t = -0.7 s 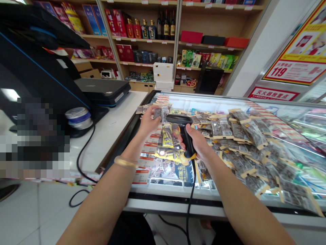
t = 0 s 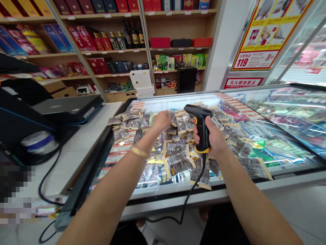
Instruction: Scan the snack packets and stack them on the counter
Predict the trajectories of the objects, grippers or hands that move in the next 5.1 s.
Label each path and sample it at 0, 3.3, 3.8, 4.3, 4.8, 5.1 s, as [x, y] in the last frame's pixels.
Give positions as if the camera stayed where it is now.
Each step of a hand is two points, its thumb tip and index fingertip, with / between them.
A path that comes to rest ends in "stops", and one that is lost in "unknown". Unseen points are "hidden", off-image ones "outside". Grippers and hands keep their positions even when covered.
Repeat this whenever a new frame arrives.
black and yellow barcode scanner: [201, 125] [189, 124] [217, 125] [162, 123] [137, 129] [138, 129]
right hand: [207, 115]/[195, 123] [191, 115]/[185, 124] [223, 115]/[209, 124] [160, 111]/[159, 123] [130, 118]/[135, 129] [131, 119]/[136, 129]

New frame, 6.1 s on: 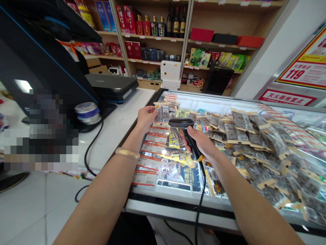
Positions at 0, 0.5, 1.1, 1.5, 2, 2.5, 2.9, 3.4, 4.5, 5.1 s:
black and yellow barcode scanner: [187, 134] [218, 126] [313, 137] [268, 127] [199, 115] [192, 117] [194, 124] [193, 127] [202, 135] [294, 129]
clear snack packet with tan edges: [161, 114] [185, 108] [242, 114] hidden hidden hidden hidden hidden hidden hidden
clear snack packet with tan edges: hidden hidden hidden hidden [169, 106] [169, 104] [170, 108] [169, 109] [173, 113] [234, 103]
left hand: [161, 112]/[158, 109] [182, 107]/[179, 101] [238, 111]/[238, 105] [209, 104]/[210, 97] [169, 107]/[169, 102] [169, 111]/[167, 108] [168, 107]/[170, 106] [168, 107]/[170, 107] [173, 106]/[175, 110] [236, 104]/[229, 93]
right hand: [185, 126]/[183, 135] [222, 114]/[207, 124] outside/[291, 129] [284, 111]/[253, 123] [199, 99]/[194, 113] [190, 103]/[187, 116] [194, 109]/[188, 122] [192, 113]/[187, 127] [200, 124]/[194, 135] [314, 108]/[273, 122]

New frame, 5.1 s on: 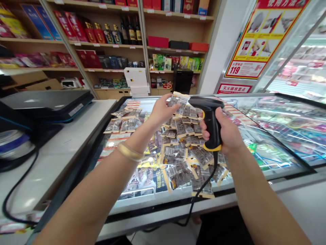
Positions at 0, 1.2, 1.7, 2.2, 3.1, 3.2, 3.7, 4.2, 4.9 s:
black and yellow barcode scanner: [210, 119] [151, 135] [145, 146] [145, 149] [143, 151] [143, 151] [160, 137] [242, 125] [221, 127]
clear snack packet with tan edges: [114, 126] [115, 128] [115, 138] [102, 132] [107, 135] [107, 135] [129, 126] [206, 105] [198, 113]
clear snack packet with tan edges: hidden hidden hidden hidden hidden hidden hidden [140, 137] [133, 137]
left hand: [179, 105]/[174, 96] [115, 126]/[116, 121] [118, 140]/[119, 136] [106, 131]/[96, 122] [116, 130]/[112, 126] [116, 130]/[112, 127] [132, 121]/[129, 113] [198, 101]/[197, 94] [166, 104]/[167, 99]
right hand: [214, 102]/[201, 116] [146, 123]/[146, 133] [138, 138]/[143, 145] [138, 142]/[141, 150] [137, 144]/[139, 152] [138, 144]/[139, 152] [157, 127]/[153, 136] [253, 110]/[230, 122] [229, 114]/[211, 123]

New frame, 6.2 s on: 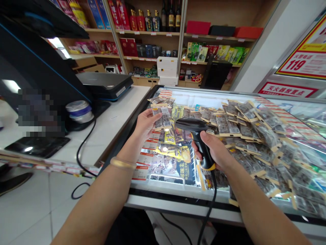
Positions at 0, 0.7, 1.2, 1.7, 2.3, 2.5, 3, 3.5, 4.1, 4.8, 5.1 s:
black and yellow barcode scanner: [198, 139] [195, 141] [225, 130] outside [282, 132] [233, 122] [186, 108] [187, 117] [201, 139] [200, 142] [200, 142]
clear snack packet with tan edges: [161, 118] [162, 118] [182, 109] [277, 101] hidden hidden hidden hidden hidden hidden hidden
clear snack packet with tan edges: hidden hidden hidden [173, 97] [173, 97] [170, 99] [166, 103] [165, 113] [164, 121] [167, 123] [169, 122]
clear snack packet with tan edges: [155, 100] [155, 100] [155, 100] [155, 100] [155, 100] [155, 100] [153, 101] [150, 113] [141, 126] stops
left hand: [166, 114]/[160, 111] [166, 115]/[160, 111] [181, 107]/[175, 103] [251, 98]/[243, 86] [216, 101]/[216, 95] [183, 99]/[185, 96] [170, 103]/[167, 97] [169, 117]/[170, 108] [167, 120]/[160, 113] [168, 127]/[158, 118] [168, 129]/[163, 123]
right hand: [197, 132]/[192, 139] [196, 135]/[189, 142] [233, 119]/[213, 129] outside/[314, 134] [309, 118]/[262, 126] [242, 110]/[221, 120] [181, 93]/[182, 107] [182, 102]/[182, 115] [201, 129]/[193, 136] [202, 132]/[194, 140] [203, 132]/[193, 140]

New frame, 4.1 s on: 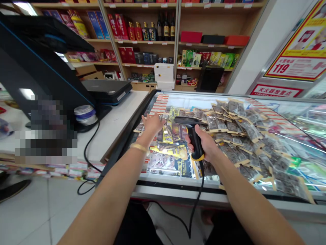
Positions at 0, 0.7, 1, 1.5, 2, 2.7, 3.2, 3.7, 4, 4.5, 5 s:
black and yellow barcode scanner: [193, 135] [192, 137] [192, 137] [192, 136] [192, 137] [224, 132] [279, 151] [267, 150] [252, 148] [196, 133] [174, 141]
clear snack packet with tan edges: [162, 122] [164, 124] [166, 123] [166, 115] [167, 115] [188, 107] [222, 130] [205, 132] hidden hidden hidden
clear snack packet with tan edges: [141, 127] [141, 126] [141, 126] [141, 126] [141, 126] [141, 126] [141, 126] [141, 126] [141, 126] [145, 117] [152, 126]
left hand: [164, 121]/[158, 115] [165, 128]/[156, 120] [165, 129]/[161, 124] [162, 114]/[164, 115] [165, 113]/[167, 116] [186, 108]/[182, 99] [216, 134]/[220, 126] [204, 135]/[200, 132] [204, 134]/[201, 127] [150, 118]/[147, 114] [150, 129]/[149, 121]
right hand: [192, 125]/[187, 133] [192, 127]/[188, 137] [193, 127]/[187, 137] [192, 127]/[186, 135] [193, 128]/[187, 136] [235, 122]/[213, 130] [301, 144]/[258, 142] [286, 142]/[252, 144] [267, 141]/[238, 145] [198, 124]/[189, 132] [170, 134]/[170, 141]

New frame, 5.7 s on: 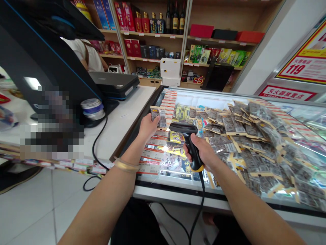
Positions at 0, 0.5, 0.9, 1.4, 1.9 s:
black and yellow barcode scanner: [190, 142] [189, 141] [254, 148] [299, 163] [291, 165]
clear snack packet with tan edges: hidden hidden [196, 128] [212, 130] [206, 132]
right hand: [189, 133]/[184, 142] [191, 132]/[183, 141] [273, 140]/[240, 144] outside/[277, 153] [320, 161]/[273, 157]

